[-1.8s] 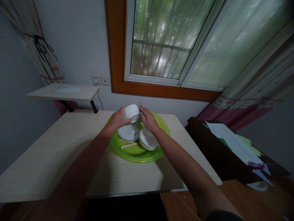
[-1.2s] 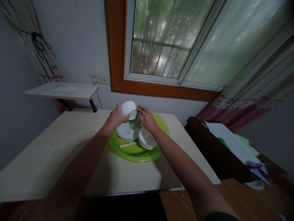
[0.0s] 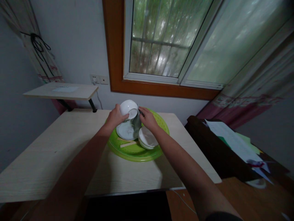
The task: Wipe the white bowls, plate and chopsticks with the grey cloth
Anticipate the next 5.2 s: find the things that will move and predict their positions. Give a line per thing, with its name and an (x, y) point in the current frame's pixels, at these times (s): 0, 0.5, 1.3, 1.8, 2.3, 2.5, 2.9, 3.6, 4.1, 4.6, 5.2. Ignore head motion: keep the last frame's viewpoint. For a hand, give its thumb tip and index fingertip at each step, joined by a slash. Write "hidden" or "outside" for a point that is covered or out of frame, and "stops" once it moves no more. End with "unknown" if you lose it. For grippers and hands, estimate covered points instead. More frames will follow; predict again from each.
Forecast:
white bowl with pink flower pattern: (129, 110) (129, 111) (133, 110) (133, 115) (129, 116) (127, 116) (124, 117) stops
grey cloth: (137, 122) (132, 111) (138, 124) (140, 123) (138, 117) (136, 118) (131, 116) (130, 119) (129, 116) (125, 119) (127, 122)
left hand: (128, 115)/(121, 108) (128, 116)/(123, 109) (129, 116)/(126, 106) (131, 118)/(127, 111) (129, 115)/(124, 111) (128, 114)/(123, 110) (126, 110)/(124, 112) (119, 106)/(117, 107) stops
right hand: (141, 115)/(137, 108) (135, 120)/(127, 112) (136, 115)/(138, 108) (135, 117)/(138, 107) (139, 114)/(140, 108) (137, 115)/(137, 112) (131, 122)/(128, 119) (131, 123)/(128, 121) (129, 122)/(126, 116) (128, 128)/(123, 121) (130, 127)/(126, 124)

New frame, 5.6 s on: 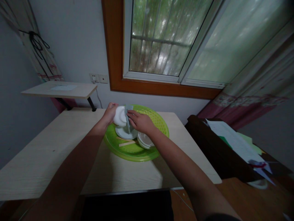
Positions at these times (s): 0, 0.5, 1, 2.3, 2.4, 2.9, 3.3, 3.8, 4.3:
grey cloth: (129, 117) (126, 121) (129, 116) (125, 119) (125, 118) (128, 120) (129, 117) (124, 121) (130, 117)
right hand: (130, 121)/(126, 115) (131, 127)/(124, 123) (131, 121)/(128, 115) (128, 126)/(125, 123) (128, 125)/(123, 118) (129, 125)/(127, 123) (130, 120)/(127, 115) (128, 126)/(123, 121) (133, 120)/(129, 116)

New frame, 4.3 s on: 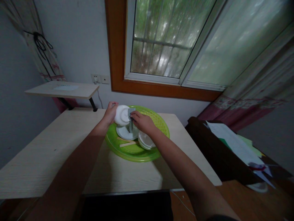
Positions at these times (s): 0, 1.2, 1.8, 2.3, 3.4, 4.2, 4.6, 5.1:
white bowl with pink flower pattern: (123, 115) (124, 118) (122, 116) (122, 116) (124, 121) stops
grey cloth: (131, 118) (133, 114) (126, 115) (130, 118) (138, 121) (131, 120) (127, 119) (136, 126)
left hand: (118, 104)/(117, 104) (123, 107)/(122, 106) (121, 105)/(118, 105) (119, 105)/(117, 105) (124, 110)/(124, 109) (125, 111)/(124, 111) (125, 111)/(124, 111) (125, 109)/(124, 108)
right hand: (134, 121)/(130, 117) (135, 118)/(134, 115) (129, 125)/(124, 117) (132, 124)/(128, 120) (141, 114)/(138, 109) (131, 122)/(128, 119) (128, 124)/(124, 115) (136, 117)/(135, 115)

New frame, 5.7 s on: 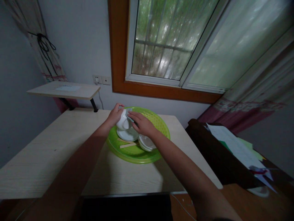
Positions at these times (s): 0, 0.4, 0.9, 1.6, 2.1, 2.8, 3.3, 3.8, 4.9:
grey cloth: (130, 119) (131, 117) (131, 117) (136, 119) (129, 116) (127, 117) (135, 122) (134, 121) (134, 125)
right hand: (133, 123)/(127, 116) (133, 122)/(127, 115) (133, 121)/(127, 115) (136, 118)/(131, 110) (132, 123)/(124, 117) (129, 125)/(121, 121) (136, 118)/(131, 112) (133, 119)/(127, 111) (132, 121)/(135, 109)

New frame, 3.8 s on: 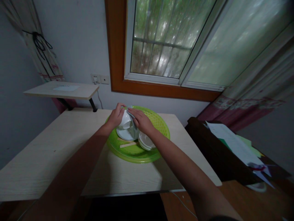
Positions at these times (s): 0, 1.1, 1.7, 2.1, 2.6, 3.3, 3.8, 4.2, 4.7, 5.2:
grey cloth: (133, 120) (133, 124) (132, 123) (132, 119) (129, 117) (131, 117) (129, 120) (125, 121) (128, 120) (129, 119)
left hand: (124, 109)/(125, 107) (124, 107)/(126, 108) (130, 115)/(129, 106) (127, 110)/(124, 105) (121, 105)/(119, 105) (120, 105)/(116, 103) (122, 106)/(119, 105) stops
right hand: (133, 118)/(126, 111) (132, 120)/(135, 109) (135, 115)/(136, 109) (135, 116)/(133, 109) (133, 123)/(127, 117) (130, 123)/(129, 118) (130, 121)/(129, 115) (129, 126)/(125, 118) (130, 123)/(127, 118) (131, 121)/(129, 114)

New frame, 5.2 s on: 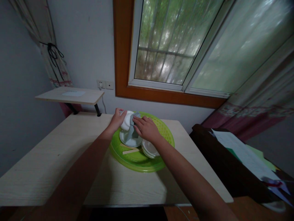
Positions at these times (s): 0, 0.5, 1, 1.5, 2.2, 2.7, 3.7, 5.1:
white bowl with pink flower pattern: (128, 120) (129, 118) (129, 120) (128, 120) (130, 122) (133, 121) (151, 141) (154, 144)
grey cloth: (133, 125) (129, 126) (131, 128) (131, 126) (137, 122) (147, 125) (158, 150) (158, 137)
left hand: (126, 111)/(123, 111) (124, 110)/(122, 110) (125, 110)/(122, 110) (126, 111)/(123, 110) (127, 111)/(124, 111) (130, 112)/(128, 108) (137, 124)/(136, 124) (125, 132)/(127, 130)
right hand: (135, 127)/(132, 120) (133, 132)/(127, 124) (134, 129)/(132, 123) (135, 129)/(132, 120) (142, 123)/(138, 119) (146, 116)/(142, 118) (161, 144)/(159, 147) (164, 128)/(162, 129)

